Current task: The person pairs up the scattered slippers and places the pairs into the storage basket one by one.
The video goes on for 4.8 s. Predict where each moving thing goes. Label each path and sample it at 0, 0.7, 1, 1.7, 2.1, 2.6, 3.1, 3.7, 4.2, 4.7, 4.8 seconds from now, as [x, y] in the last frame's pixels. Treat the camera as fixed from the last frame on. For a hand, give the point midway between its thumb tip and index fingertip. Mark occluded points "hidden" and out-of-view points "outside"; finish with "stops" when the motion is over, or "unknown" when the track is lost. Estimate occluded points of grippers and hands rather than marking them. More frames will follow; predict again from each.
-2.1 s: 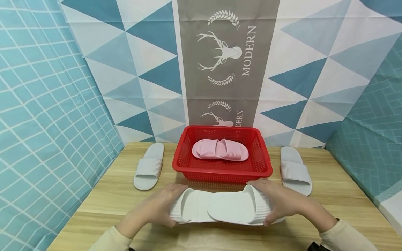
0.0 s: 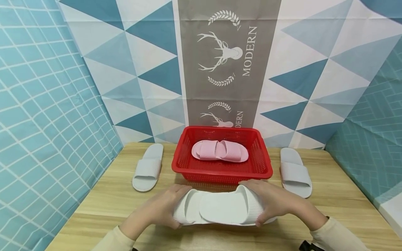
white slipper: [239, 207] [236, 206] [236, 206] [234, 207] [235, 207] [232, 206] [230, 206] [230, 203] [228, 204] stops
right hand: [244, 206] [240, 206] [240, 206] [239, 206] [239, 206] [237, 206] [235, 205] [235, 203] [232, 204] [229, 203] [228, 203]

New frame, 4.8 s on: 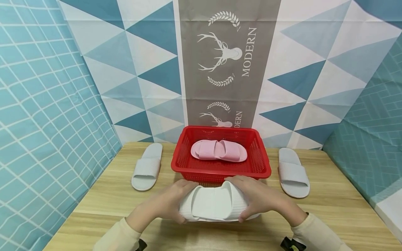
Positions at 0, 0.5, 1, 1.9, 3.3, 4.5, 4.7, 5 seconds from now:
white slipper: [224, 202] [223, 202] [222, 202] [219, 203] [216, 199] [216, 192] stops
right hand: [228, 202] [227, 201] [226, 201] [220, 202] [219, 193] [233, 189] stops

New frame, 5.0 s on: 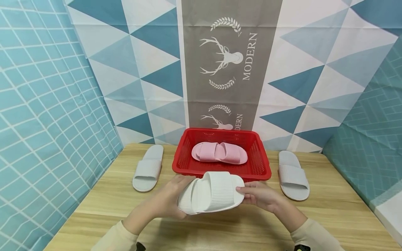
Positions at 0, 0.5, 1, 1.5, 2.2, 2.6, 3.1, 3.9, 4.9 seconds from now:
white slipper: [190, 198] [190, 196] [192, 193] [196, 184] [200, 182] [203, 180] [206, 174] [211, 155] [209, 146]
white slipper: [217, 192] [217, 191] [219, 188] [225, 184] [228, 182] [232, 180] [236, 173] [242, 155] [238, 145]
left hand: [190, 198] [189, 196] [192, 194] [184, 180] [175, 157] [173, 153] [173, 156] stops
right hand: [232, 191] [231, 191] [234, 188] [239, 184] [243, 182] [247, 181] [251, 174] [257, 157] [252, 146]

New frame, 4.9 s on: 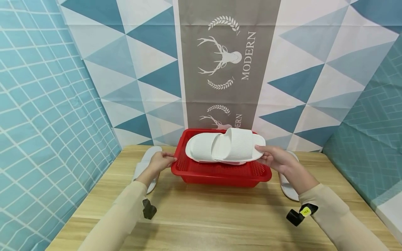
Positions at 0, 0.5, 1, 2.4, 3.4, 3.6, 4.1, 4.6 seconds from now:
white slipper: [208, 148] [208, 144] [204, 145] [202, 158] [199, 163] [198, 163] [200, 163] [204, 163]
white slipper: [237, 146] [234, 142] [229, 142] [223, 152] [218, 154] [217, 154] [220, 155] [223, 159]
right hand: [252, 147] [249, 143] [243, 141] [236, 148] [229, 148] [229, 147] [232, 148] [236, 156]

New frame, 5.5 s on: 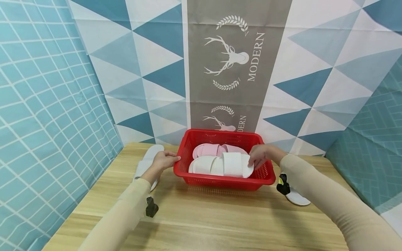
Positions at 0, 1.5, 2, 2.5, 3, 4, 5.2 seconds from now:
left hand: [174, 158] [162, 160] [146, 167] [144, 172] [145, 173] [146, 172] [144, 176]
right hand: [243, 166] [248, 161] [260, 154] [283, 163] [293, 169] [291, 175] [288, 183]

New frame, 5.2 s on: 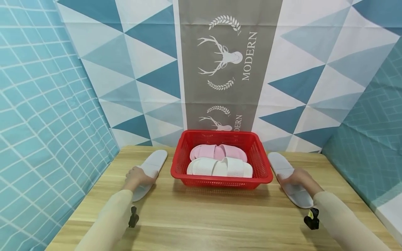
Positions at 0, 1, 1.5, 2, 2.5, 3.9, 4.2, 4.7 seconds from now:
light gray slipper: [290, 179] [290, 180] [292, 180] [294, 178] [296, 179] [300, 175] [298, 174] [294, 172]
left hand: [141, 180] [141, 180] [142, 180] [138, 180] [135, 180] [130, 181] stops
right hand: [286, 181] [288, 182] [290, 183] [292, 180] [297, 181] [302, 177] [300, 176] [296, 175]

